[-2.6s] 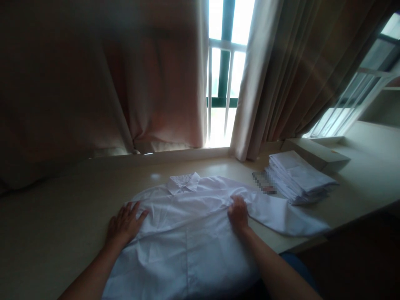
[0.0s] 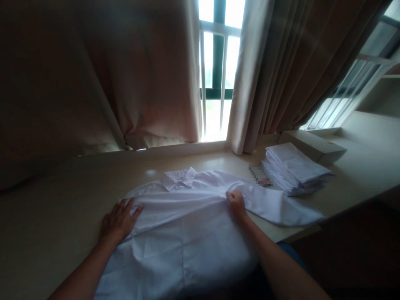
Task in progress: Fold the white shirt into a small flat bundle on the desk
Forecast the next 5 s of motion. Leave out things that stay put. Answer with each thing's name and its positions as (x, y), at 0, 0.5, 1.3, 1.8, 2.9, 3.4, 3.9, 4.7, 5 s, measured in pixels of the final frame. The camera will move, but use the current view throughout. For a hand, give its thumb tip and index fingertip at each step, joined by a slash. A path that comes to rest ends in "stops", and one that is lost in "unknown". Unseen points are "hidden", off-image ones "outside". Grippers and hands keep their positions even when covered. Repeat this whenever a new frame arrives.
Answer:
white shirt: (184, 231) (185, 231) (184, 235) (183, 238) (186, 233) (183, 246) (186, 236) (169, 247) (176, 241)
left hand: (140, 208)/(133, 199) (140, 208)/(133, 199) (104, 274)/(99, 281) (99, 270)/(96, 267) (103, 267)/(99, 264) (102, 269)/(97, 265) (102, 268)/(97, 266) (106, 265)/(102, 250) (106, 262)/(106, 251)
right hand: (229, 193)/(230, 200) (233, 192)/(230, 188) (217, 202)/(216, 196) (220, 203)/(219, 195) unknown

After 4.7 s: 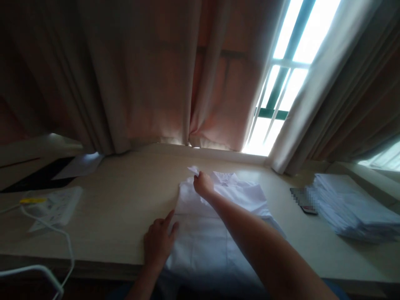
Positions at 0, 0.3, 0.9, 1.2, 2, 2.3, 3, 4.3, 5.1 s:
white shirt: (219, 229) (224, 227) (226, 226) (226, 226) (225, 225) (225, 227) (226, 225) (226, 225) (227, 219)
left hand: (175, 223)/(173, 212) (176, 221)/(173, 213) (181, 204)/(174, 198) (180, 206)/(178, 196) (181, 206)/(182, 203) (180, 206)/(180, 204) (186, 205)/(181, 204) (187, 205)/(182, 203) (192, 196)/(185, 195)
right hand: (192, 177)/(196, 178) (208, 193)/(211, 189) (271, 217)/(267, 201) (273, 213)/(271, 213) (265, 191)/(264, 185) (268, 191)/(270, 189) (274, 220)/(272, 218) (252, 197)/(259, 191) (249, 188)/(256, 182)

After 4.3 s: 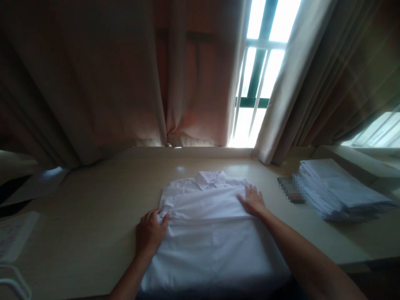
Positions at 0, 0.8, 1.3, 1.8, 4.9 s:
left hand: (167, 215)/(162, 212) (173, 203)/(165, 203) (172, 209)/(166, 201) unknown
right hand: (239, 195)/(246, 186) (236, 185)/(243, 177) (244, 203)/(246, 192) (244, 200)/(246, 190) unknown

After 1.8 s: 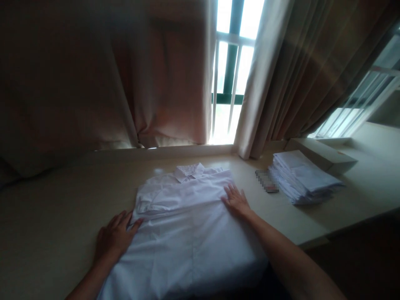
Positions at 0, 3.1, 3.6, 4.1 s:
white shirt: (191, 225) hidden hidden (199, 248)

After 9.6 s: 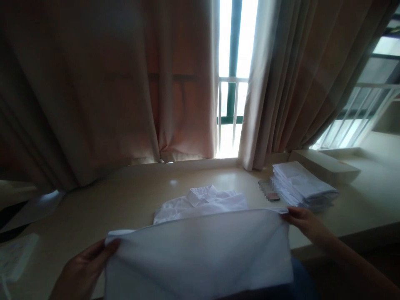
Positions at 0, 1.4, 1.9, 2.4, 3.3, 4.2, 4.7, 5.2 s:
white shirt: (201, 238) (202, 218) (202, 225) stops
left hand: (125, 237)/(124, 234) (164, 188)/(162, 189) unknown
right hand: (283, 214)/(277, 216) (236, 179)/(236, 178) (234, 181)/(236, 180) (249, 202)/(252, 199) (257, 215)/(258, 214) (267, 235)/(267, 237) (268, 236)/(269, 239) (265, 233)/(267, 234)

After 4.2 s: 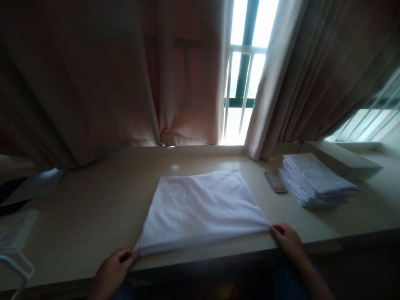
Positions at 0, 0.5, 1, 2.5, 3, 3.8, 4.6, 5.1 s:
left hand: (141, 249)/(138, 254) (142, 249)/(139, 255) (145, 241)/(143, 243) (147, 238)/(138, 250) (145, 234)/(138, 238) (146, 237)/(141, 236) (156, 229)/(152, 229) (152, 237)/(151, 241)
right hand: (272, 228)/(271, 230) (273, 229)/(273, 232) (270, 227)/(271, 227) (266, 221)/(271, 232) (267, 219)/(271, 222) (268, 221)/(269, 220) (257, 210)/(260, 206) (183, 180)/(182, 177)

